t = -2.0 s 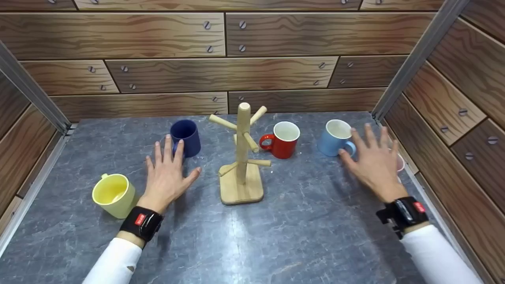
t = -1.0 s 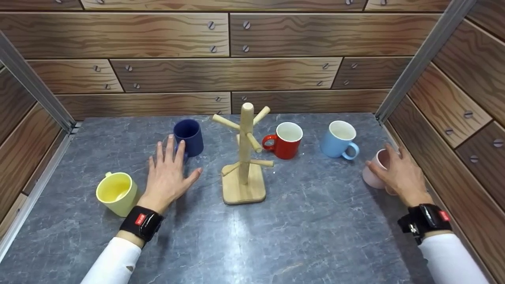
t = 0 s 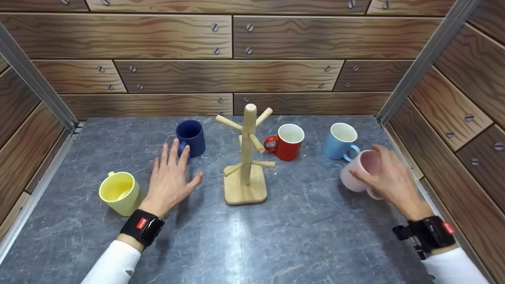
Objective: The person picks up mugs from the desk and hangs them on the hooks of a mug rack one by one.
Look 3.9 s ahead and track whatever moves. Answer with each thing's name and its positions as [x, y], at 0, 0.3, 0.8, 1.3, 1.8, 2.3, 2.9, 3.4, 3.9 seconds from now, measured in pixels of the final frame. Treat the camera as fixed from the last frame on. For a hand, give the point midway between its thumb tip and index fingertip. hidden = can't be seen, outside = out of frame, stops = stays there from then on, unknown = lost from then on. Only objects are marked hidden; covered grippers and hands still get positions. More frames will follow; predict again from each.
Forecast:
pink mug: [360, 171] [341, 175] [309, 187] [288, 194] [277, 195] [267, 198] [250, 205] [229, 204] [211, 192]
left hand: [205, 163] [211, 170] [234, 187] [261, 200] [280, 196] [275, 196] [258, 200] [239, 199] [220, 187]
right hand: [369, 161] [349, 165] [313, 180] [291, 191] [276, 196] [271, 195] [276, 208] [264, 203] [250, 193]

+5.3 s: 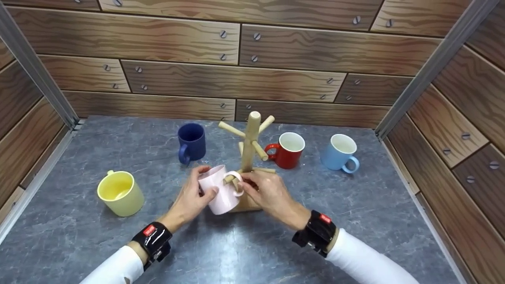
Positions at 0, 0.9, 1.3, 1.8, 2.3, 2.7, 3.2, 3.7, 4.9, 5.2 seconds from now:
pink mug: [220, 190] [234, 184] [231, 161] stops
wooden mug rack: [248, 162] [248, 162] [248, 162] [248, 159] [245, 151] stops
left hand: [222, 181] [226, 171] [248, 161] [255, 154] [252, 143] [247, 141] [227, 156] [214, 166] [208, 181] [209, 182]
right hand: [247, 184] [270, 180] [279, 176] [278, 174] [271, 169] [283, 162] [302, 151] [288, 145] [283, 148] [284, 148]

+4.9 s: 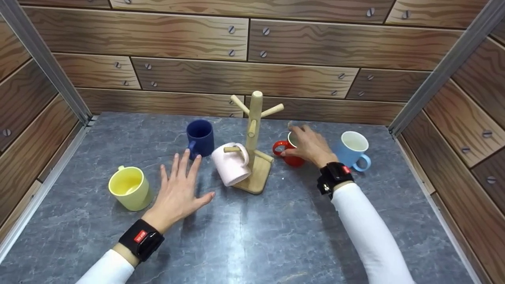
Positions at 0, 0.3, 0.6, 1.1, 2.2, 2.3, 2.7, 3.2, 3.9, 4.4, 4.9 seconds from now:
red mug: [293, 151] [293, 151] [296, 151] [302, 164] [291, 179] [290, 178] [287, 172] [281, 171] [270, 170] stops
left hand: [216, 178] [216, 179] [220, 178] [230, 173] [285, 173] [284, 171] [279, 167] [276, 165] [267, 163] [267, 164] [256, 159]
right hand: [292, 145] [293, 146] [298, 145] [307, 155] [295, 168] [293, 168] [289, 163] [284, 162] [275, 160] [274, 161] [281, 159]

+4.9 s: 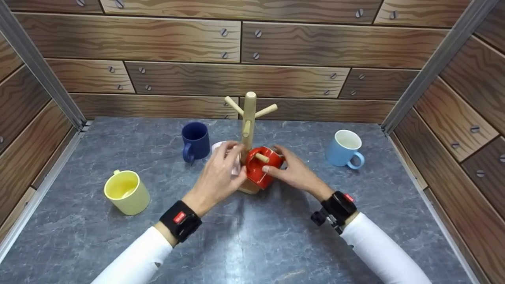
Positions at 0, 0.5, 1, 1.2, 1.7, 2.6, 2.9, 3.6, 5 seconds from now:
wooden mug rack: [247, 145] [247, 145] [247, 145] [247, 145] [248, 145] [252, 145] [257, 144] [263, 148] [264, 155]
left hand: [252, 159] [252, 142] [261, 139] [260, 139] [259, 137] [256, 135] [255, 132] [251, 125] [250, 118]
right hand: [276, 159] [285, 139] [283, 123] [281, 119] [279, 117] [288, 118] [294, 123] [296, 137] [285, 147]

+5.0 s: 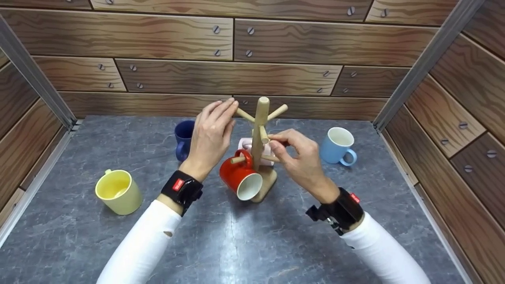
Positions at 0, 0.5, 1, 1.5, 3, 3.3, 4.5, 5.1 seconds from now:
wooden mug rack: [257, 152] [258, 150] [259, 132] [260, 126] [257, 148] stops
left hand: [243, 116] [265, 139] [281, 147] [279, 144] [254, 132] [256, 132] [212, 162] [208, 171]
right hand: [278, 145] [294, 118] [290, 109] [290, 111] [296, 125] [298, 123] [343, 127] [334, 134]

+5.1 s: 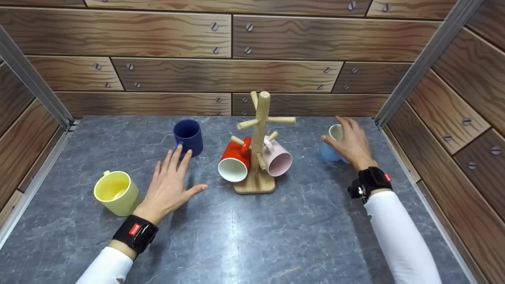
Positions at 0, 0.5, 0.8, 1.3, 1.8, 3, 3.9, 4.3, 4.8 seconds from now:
light blue mug: [332, 145] [332, 145] [325, 145] [324, 147] [313, 162] [276, 192] [261, 198] [255, 191] [253, 191]
right hand: [335, 131] [331, 136] [332, 138] [334, 139] [326, 153] [285, 184] [264, 197] [275, 188] [283, 182]

